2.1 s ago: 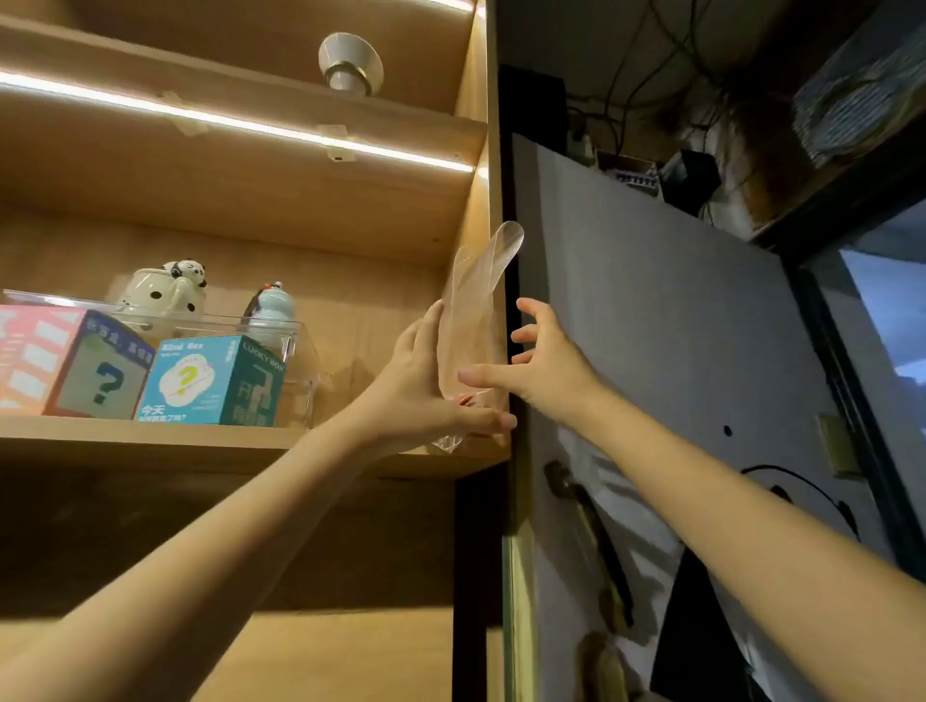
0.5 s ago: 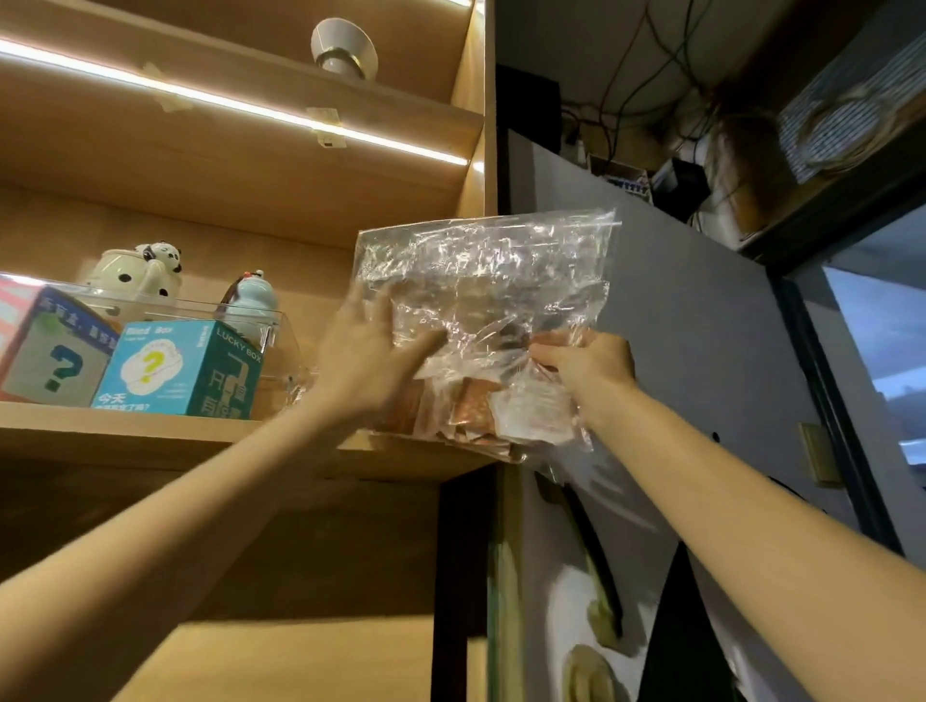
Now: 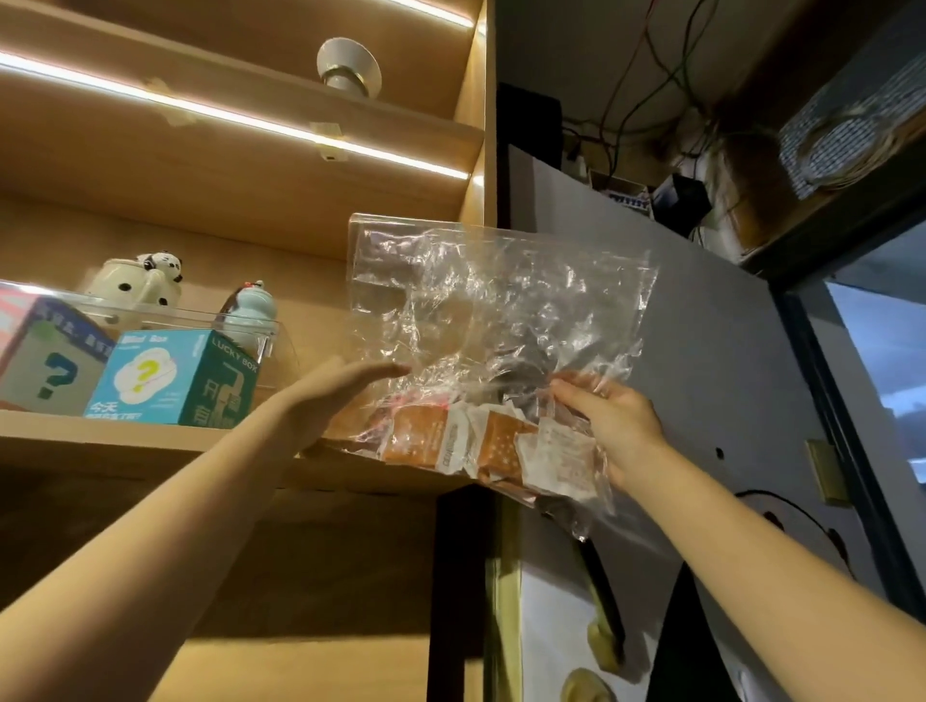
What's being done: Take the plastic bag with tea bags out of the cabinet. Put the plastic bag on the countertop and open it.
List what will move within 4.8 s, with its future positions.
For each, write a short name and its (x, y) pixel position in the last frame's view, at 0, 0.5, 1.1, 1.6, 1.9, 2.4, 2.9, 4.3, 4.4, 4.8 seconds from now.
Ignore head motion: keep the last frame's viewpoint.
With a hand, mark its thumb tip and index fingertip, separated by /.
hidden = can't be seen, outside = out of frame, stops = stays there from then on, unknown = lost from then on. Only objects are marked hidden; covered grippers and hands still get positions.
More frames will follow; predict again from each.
clear plastic bag of red tea bags: (441, 388) (426, 398) (429, 462) hidden hidden hidden hidden hidden hidden hidden
bunch of white and brown tea bags: (489, 444) (484, 465) (534, 537) hidden hidden hidden hidden hidden hidden hidden
right hand: (550, 387)/(557, 380) (540, 412)/(542, 405) (572, 424)/(563, 414) outside unknown

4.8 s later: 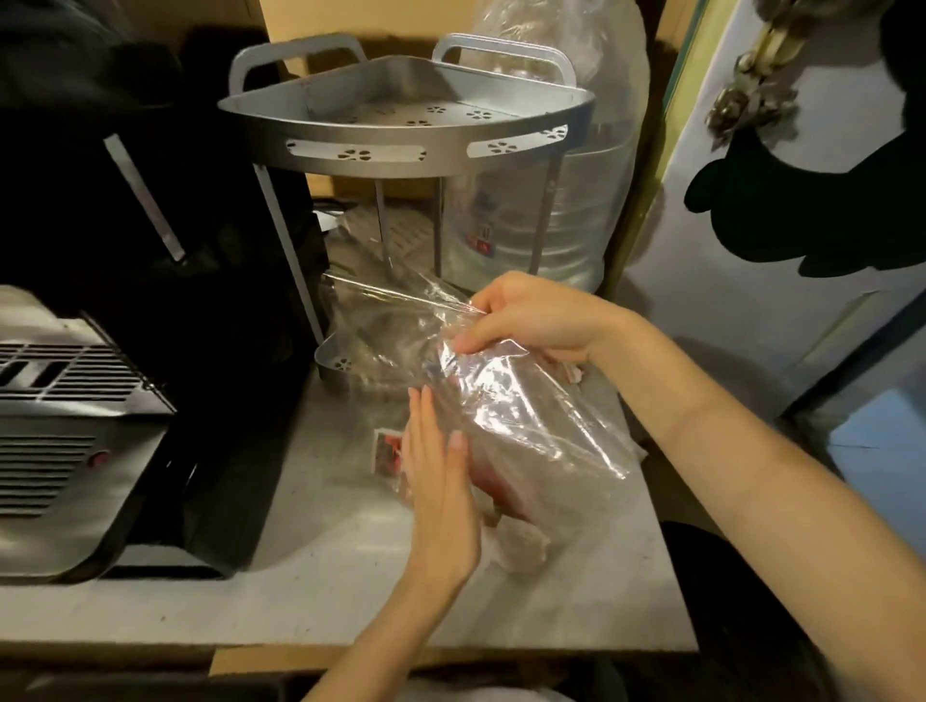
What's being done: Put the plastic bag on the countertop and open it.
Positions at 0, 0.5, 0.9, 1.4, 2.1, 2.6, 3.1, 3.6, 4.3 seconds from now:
clear plastic bag for white tea bags: (499, 420) (456, 474) (478, 491) (502, 505) (514, 524) (522, 525) (524, 527) (518, 523) (505, 492)
clear plastic bag of red tea bags: (477, 463) (387, 527) (363, 460) (367, 493) stops
bunch of white and brown tea bags: (506, 533) (332, 514) (352, 516) (396, 473) (432, 533) stops
left hand: (465, 425)/(428, 377) (389, 433)/(393, 401) (462, 476)/(452, 427) (490, 448)/(470, 401) (491, 454)/(479, 415) (512, 429)/(499, 389) (509, 433)/(499, 393) (508, 434)/(496, 395) (573, 490)/(568, 450)
right hand: (447, 349)/(465, 354) (487, 408)/(478, 399) (542, 461)/(571, 427) (560, 447)/(564, 441) (562, 449)/(588, 375) (526, 412)/(523, 378) (541, 409)/(539, 407) (584, 410)/(581, 412) (648, 412)/(635, 409)

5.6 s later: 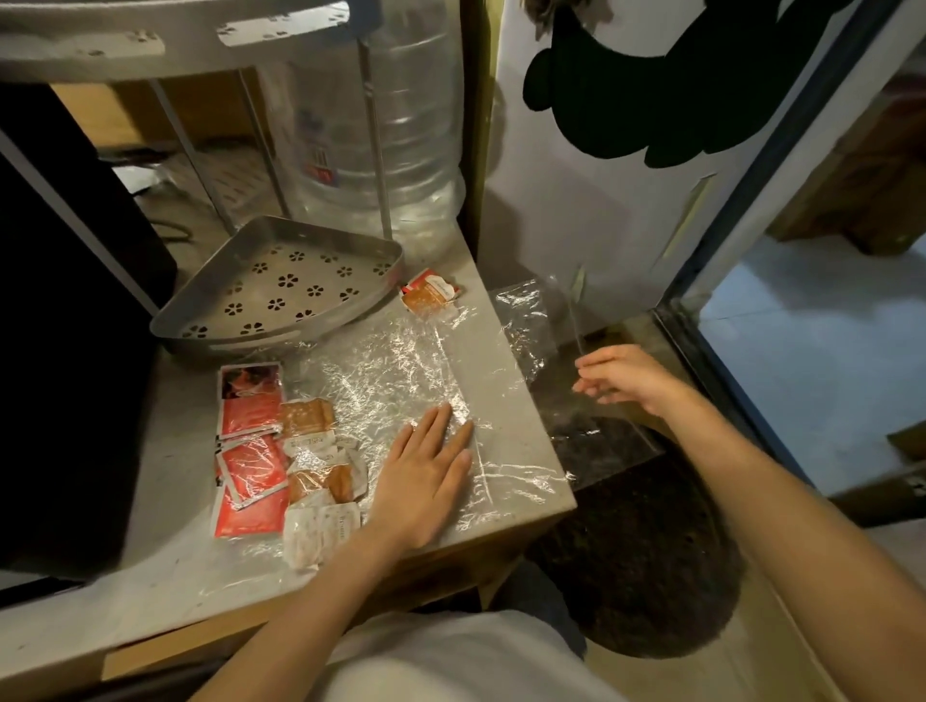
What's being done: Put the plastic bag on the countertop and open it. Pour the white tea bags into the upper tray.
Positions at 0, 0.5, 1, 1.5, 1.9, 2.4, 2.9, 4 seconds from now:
clear plastic bag for white tea bags: (391, 427) (396, 429) (385, 466) (388, 469) (401, 458) (365, 411) (197, 27) hidden
bunch of white and brown tea bags: (321, 485) (321, 485) (320, 466) (328, 479) (326, 462) (279, 330) outside hidden
clear plastic piece: (572, 384) (602, 447) hidden hidden hidden hidden hidden hidden
left hand: (465, 458)/(469, 409) (427, 417)/(437, 392) (328, 512)/(260, 505) (326, 523)/(282, 528) (315, 496)/(295, 487) (271, 354)/(274, 358) outside unknown
right hand: (576, 374)/(571, 368) (427, 353)/(408, 317) (323, 441)/(278, 349) (337, 442)/(314, 407) (330, 416)/(339, 414) (322, 308)/(314, 313) outside unknown

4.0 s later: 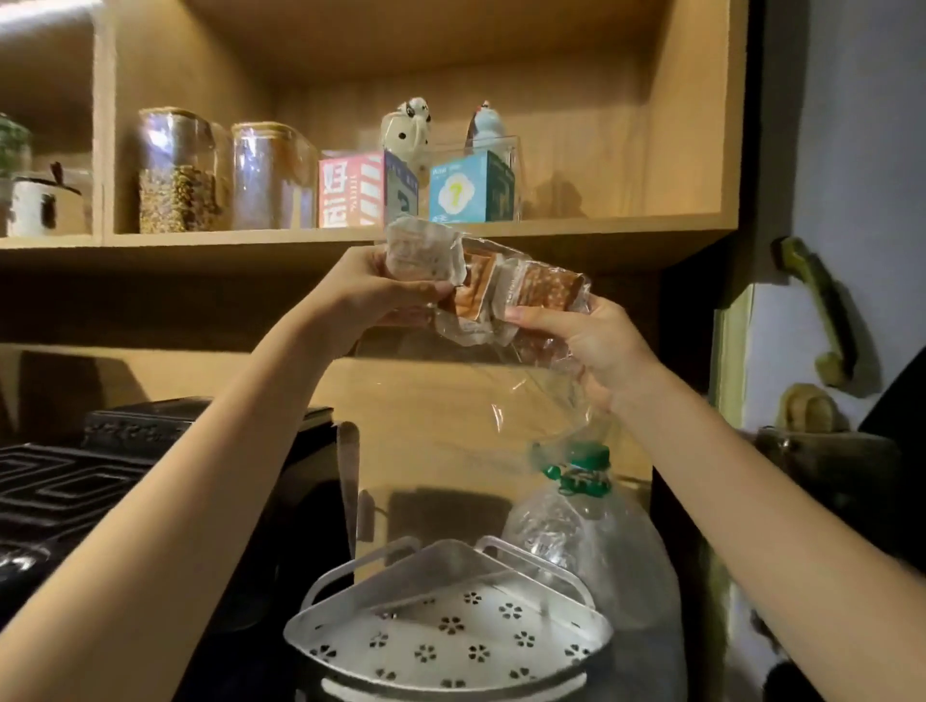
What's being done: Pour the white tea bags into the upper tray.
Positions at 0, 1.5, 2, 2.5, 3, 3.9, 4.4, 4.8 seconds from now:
clear plastic bag for white tea bags: (485, 362) (495, 581) (474, 563) (463, 552) (473, 508) (497, 427) (506, 406) (552, 387)
bunch of white and brown tea bags: (485, 290) (450, 588) (466, 594) (441, 564) (428, 609) (436, 654) stops
left hand: (447, 291)/(450, 270) (402, 442)/(420, 448) (412, 532)/(426, 534) (400, 467)/(409, 474) (404, 474)/(400, 450) (413, 451)/(421, 451) (416, 401)/(428, 396) (434, 386)/(450, 363)
right hand: (502, 317)/(518, 296) (519, 464)/(519, 463) (506, 456)/(503, 454) (524, 528)/(511, 511) (525, 482)/(514, 476) (564, 452)/(555, 443) (594, 407)/(588, 398) (653, 410)/(651, 404)

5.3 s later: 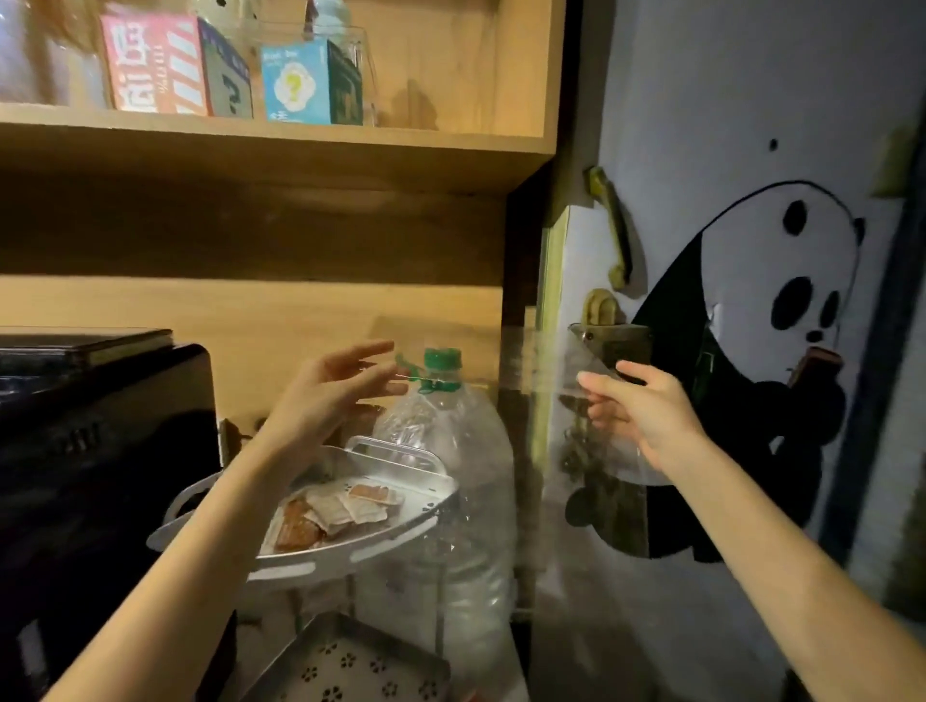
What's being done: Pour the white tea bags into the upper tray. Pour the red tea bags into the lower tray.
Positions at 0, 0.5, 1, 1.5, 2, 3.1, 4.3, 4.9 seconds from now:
clear plastic bag for white tea bags: (492, 405) (487, 568) outside outside outside outside outside outside
left hand: (397, 373)/(396, 342) (453, 504)/(461, 484) (395, 701)/(340, 559) outside outside outside outside outside
right hand: (577, 378)/(615, 363) (512, 561)/(508, 494) (553, 637)/(543, 643) outside outside outside outside outside

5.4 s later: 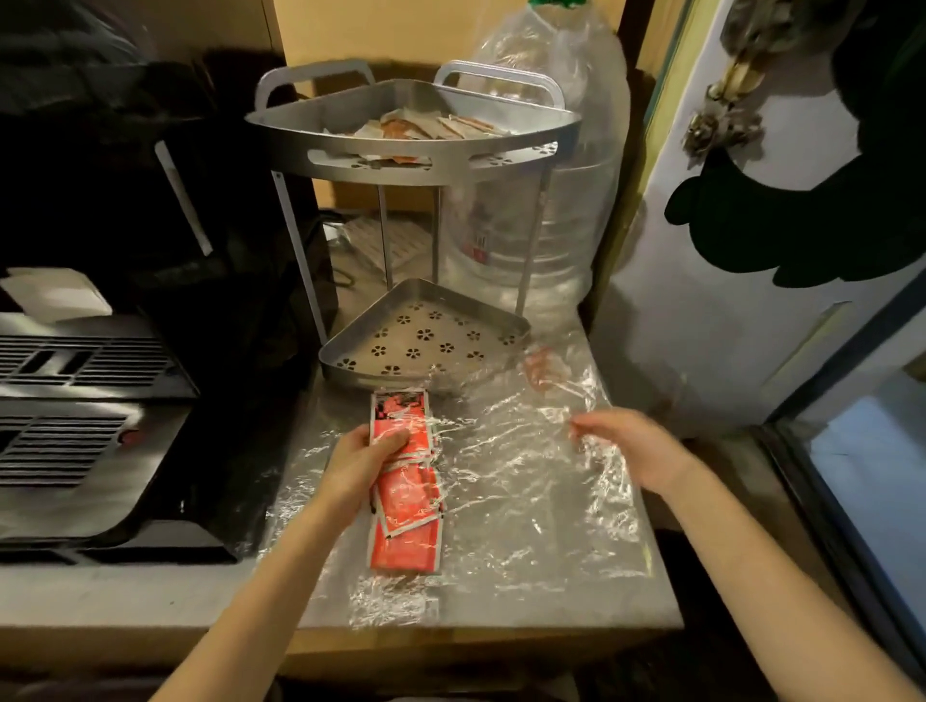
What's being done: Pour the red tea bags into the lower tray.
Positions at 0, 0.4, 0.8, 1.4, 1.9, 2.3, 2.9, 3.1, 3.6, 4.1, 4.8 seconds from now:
clear plastic bag of red tea bags: (477, 478) (473, 495) (474, 514) (474, 517) (475, 514) (479, 515) (463, 496) (462, 504) (463, 508) (459, 503) (445, 501)
clear plastic piece: hidden hidden hidden hidden hidden hidden hidden (580, 538) (652, 478) (673, 493) hidden
left hand: (410, 432)/(407, 431) (414, 438)/(404, 439) (426, 438)/(407, 407) (516, 427)/(499, 391) (515, 425)/(501, 391) (518, 429)/(505, 392) (564, 497)/(559, 459) (561, 510)/(561, 472) (561, 525)/(559, 475) (567, 523)/(562, 480) (429, 462)/(370, 412)
right hand: (567, 420)/(565, 429) (557, 458)/(563, 445) (551, 454)/(566, 399) (526, 397)/(518, 366) (545, 393)/(541, 396) (592, 398)/(586, 392) (570, 416)/(588, 418) (559, 472)/(552, 486) (662, 469)/(653, 471) (657, 465)/(671, 444) (447, 457)/(438, 386)

